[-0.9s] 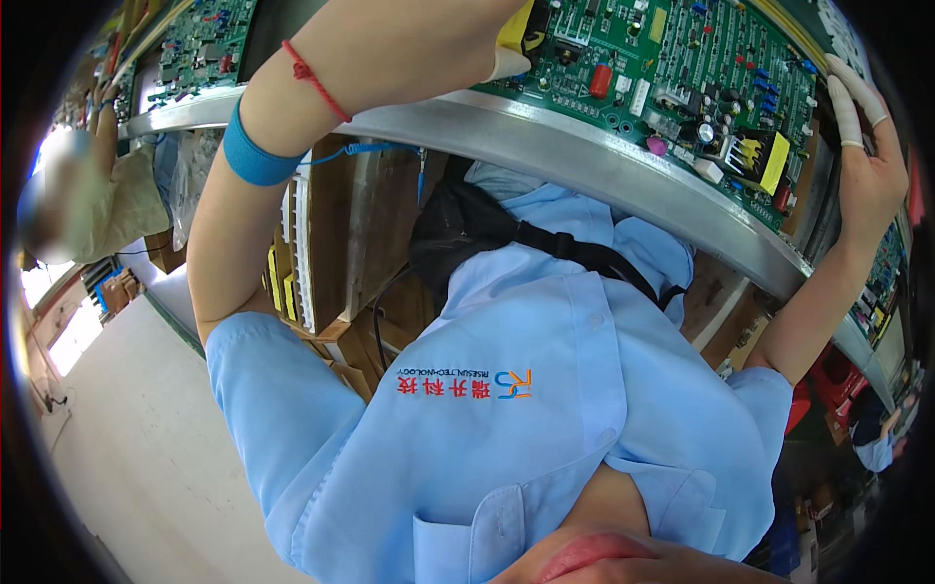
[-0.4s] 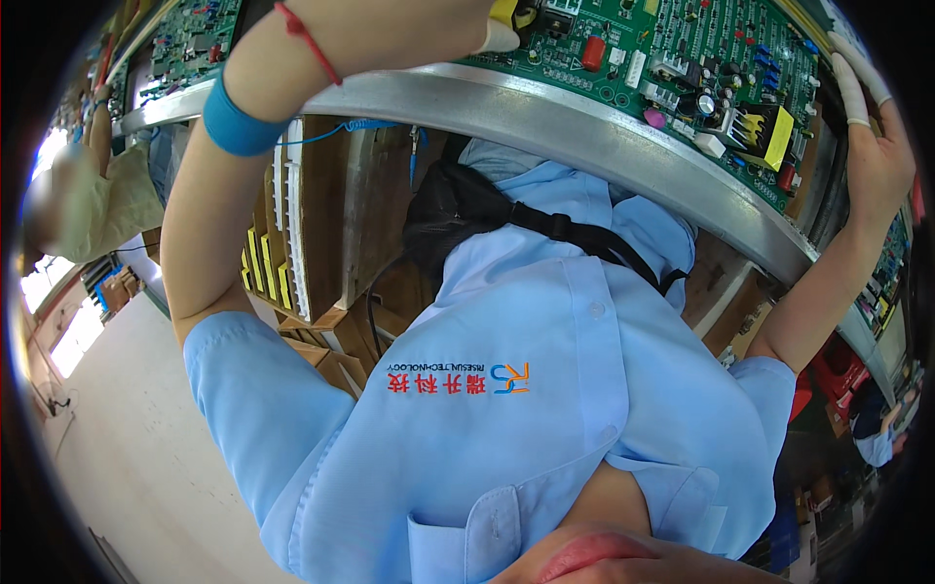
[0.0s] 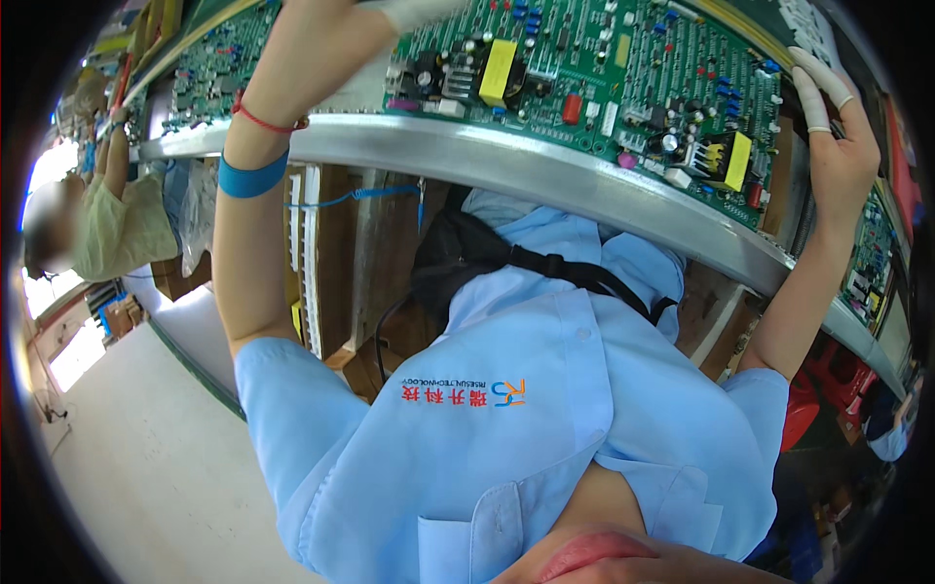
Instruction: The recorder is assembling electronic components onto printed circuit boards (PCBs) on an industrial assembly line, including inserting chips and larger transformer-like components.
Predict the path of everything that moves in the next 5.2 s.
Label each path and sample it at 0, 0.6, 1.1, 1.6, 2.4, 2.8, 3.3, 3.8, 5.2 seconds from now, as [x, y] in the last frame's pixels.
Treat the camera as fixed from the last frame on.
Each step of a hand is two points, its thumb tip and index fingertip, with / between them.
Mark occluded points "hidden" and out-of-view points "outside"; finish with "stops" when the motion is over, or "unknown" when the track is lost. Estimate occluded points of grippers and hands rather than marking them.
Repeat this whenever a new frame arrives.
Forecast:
green circuit board with yellow transformer: [698, 102] [756, 126] [846, 214] [877, 253] [910, 319] stops
green circuit board with yellow transformer: [504, 58] [552, 44] [706, 102] [769, 139] [854, 228] [889, 278] stops
green circuit board: [234, 66] [234, 66] [234, 66] [234, 66] [234, 66] [234, 66] [251, 77] [290, 60] [680, 100]
green circuit board: [190, 88] [190, 88] [190, 88] [190, 88] [190, 88] [190, 88] [193, 99] [228, 71] [450, 28]
yellow transformer: [498, 70] [527, 77] [689, 140] [742, 167] [852, 269] hidden hidden hidden hidden
left hand: outside outside/[438, 20] [621, 50]/[584, 6] [698, 103]/[661, 37] outside [129, 93]/[132, 84] [205, 56]/[188, 72] [221, 39]/[215, 44] outside
right hand: [803, 78]/[799, 52] [613, 251]/[595, 225] [553, 218]/[543, 168] [639, 208]/[643, 159] [798, 290]/[801, 248] [842, 318]/[847, 280] [859, 315]/[865, 283] [816, 102]/[811, 72] [764, 13]/[763, 6]

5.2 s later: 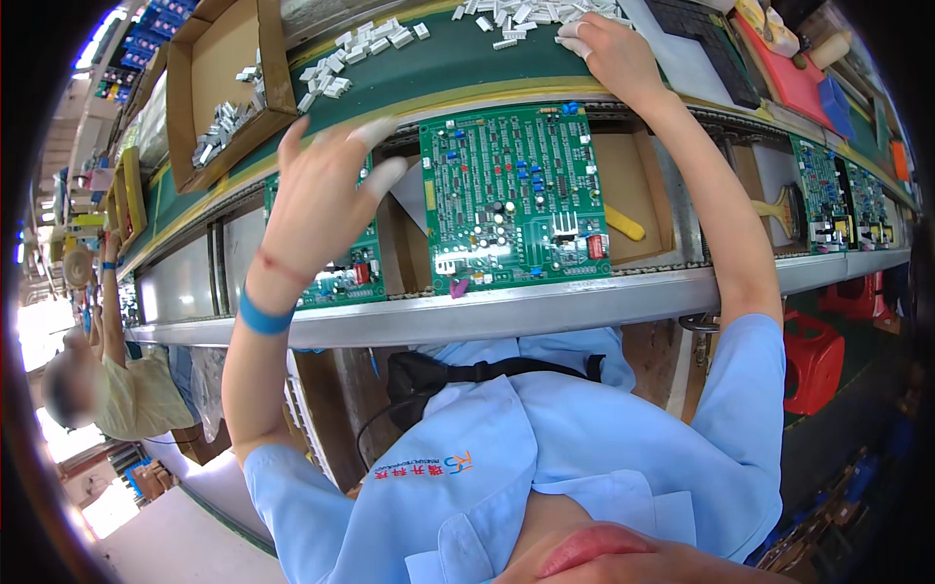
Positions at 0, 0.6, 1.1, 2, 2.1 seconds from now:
small white connector: hidden [586, 19] [501, 65] [463, 115] [463, 119]
small white connector: hidden [498, 44] [399, 75] [421, 230] [422, 236]
left hand: [392, 160]/[391, 124] [490, 42]/[491, 38] [393, 79]/[403, 55] [418, 234]/[407, 242] [419, 237]/[408, 246]
right hand: [568, 41]/[566, 33] [598, 4]/[581, 6] [512, 68]/[509, 67] [481, 111]/[475, 101] [485, 108]/[477, 99]

